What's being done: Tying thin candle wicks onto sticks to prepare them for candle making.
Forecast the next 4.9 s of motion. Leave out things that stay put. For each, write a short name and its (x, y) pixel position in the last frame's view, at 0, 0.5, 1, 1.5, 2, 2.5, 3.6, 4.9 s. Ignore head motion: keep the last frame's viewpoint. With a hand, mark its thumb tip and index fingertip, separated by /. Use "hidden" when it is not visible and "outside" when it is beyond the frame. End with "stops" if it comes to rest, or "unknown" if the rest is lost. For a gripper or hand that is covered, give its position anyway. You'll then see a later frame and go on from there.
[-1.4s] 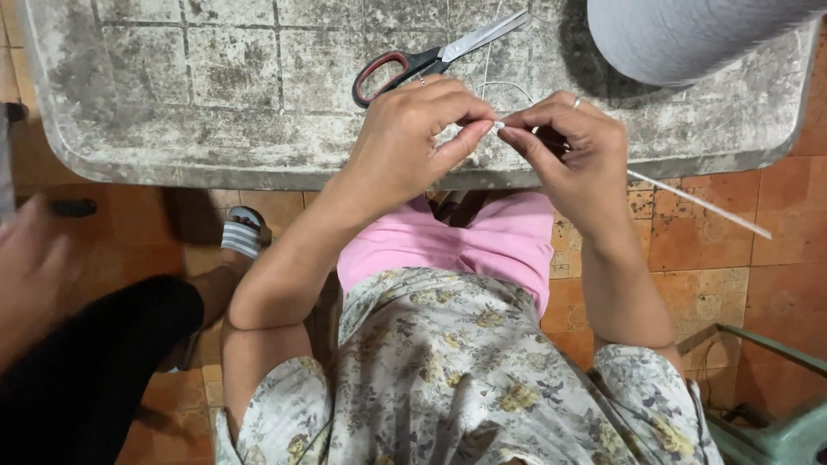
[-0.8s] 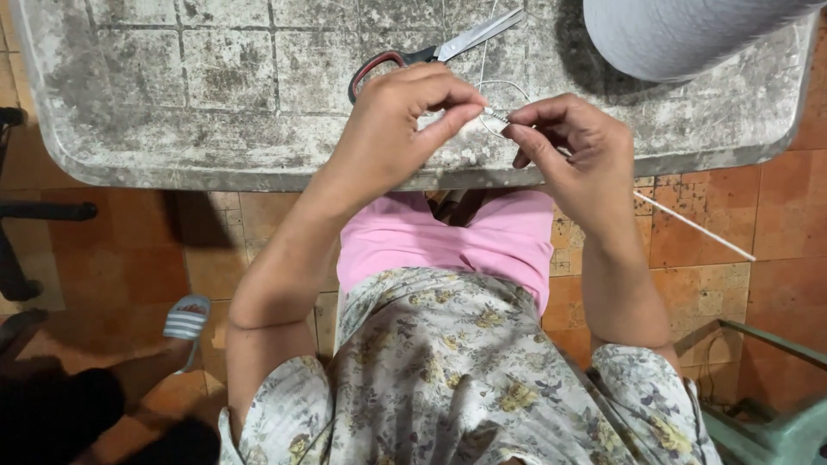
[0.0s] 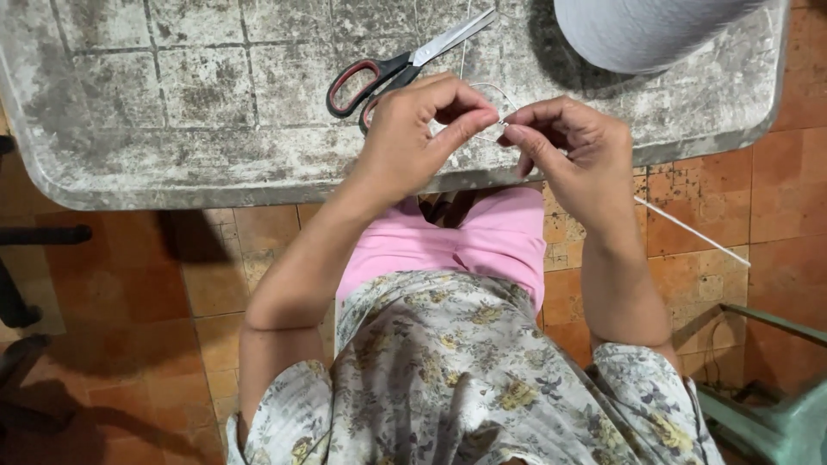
thin white stick: (641, 201) (652, 265) (634, 276) (524, 116) (656, 226) (654, 209) (550, 59) (507, 63)
white wick string: (492, 88) (512, 105) (512, 111) (517, 115) (517, 101) (532, 107) (536, 70) (489, 80)
left hand: (495, 122)/(494, 107) (509, 109)/(507, 106) (505, 117)/(504, 122) (506, 111)/(506, 115) (506, 141)/(508, 85) (546, 79)/(546, 74) (538, 61)/(537, 63) (480, 84)/(479, 52)
right hand: (507, 132)/(510, 123) (527, 126)/(525, 121) (525, 121)/(523, 126) (532, 119)/(528, 124) (569, 97)/(567, 101) (559, 81)/(555, 89) (554, 67)/(552, 75) (511, 67)/(519, 71)

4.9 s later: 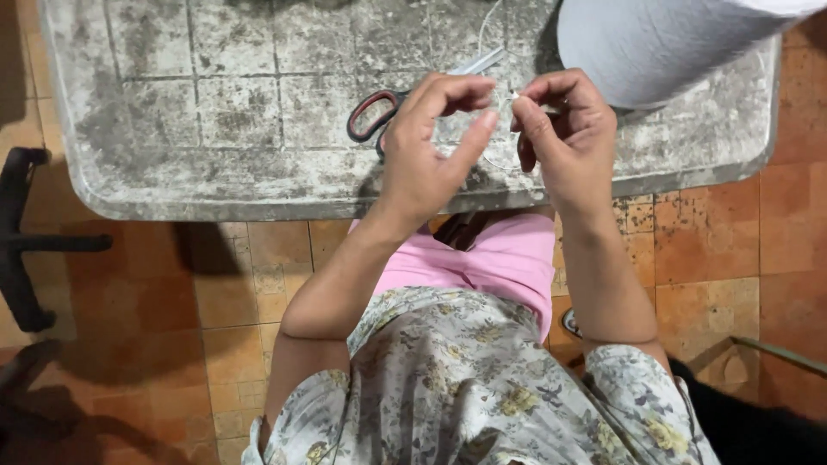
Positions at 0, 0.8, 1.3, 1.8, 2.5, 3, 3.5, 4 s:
thin white stick: (516, 96) (595, 209) (602, 245) (605, 259) (491, 122) (494, 108) (590, 212) (612, 201)
white wick string: (499, 110) (488, 102) (494, 99) (491, 100) (484, 111) (489, 98) (492, 112) (503, 89)
left hand: (490, 114)/(491, 86) (475, 115)/(476, 113) (487, 115)/(490, 112) (478, 114)/(487, 106) (477, 129)/(476, 124) (481, 117)/(479, 115) (485, 126)/(482, 124) (504, 110)/(497, 108)
right hand: (519, 99)/(526, 103) (496, 107)/(504, 107) (506, 110)/(515, 112) (496, 112)/(507, 112) (496, 126)/(499, 118) (494, 115)/(490, 96) (501, 122)/(500, 111) (515, 96)/(520, 96)

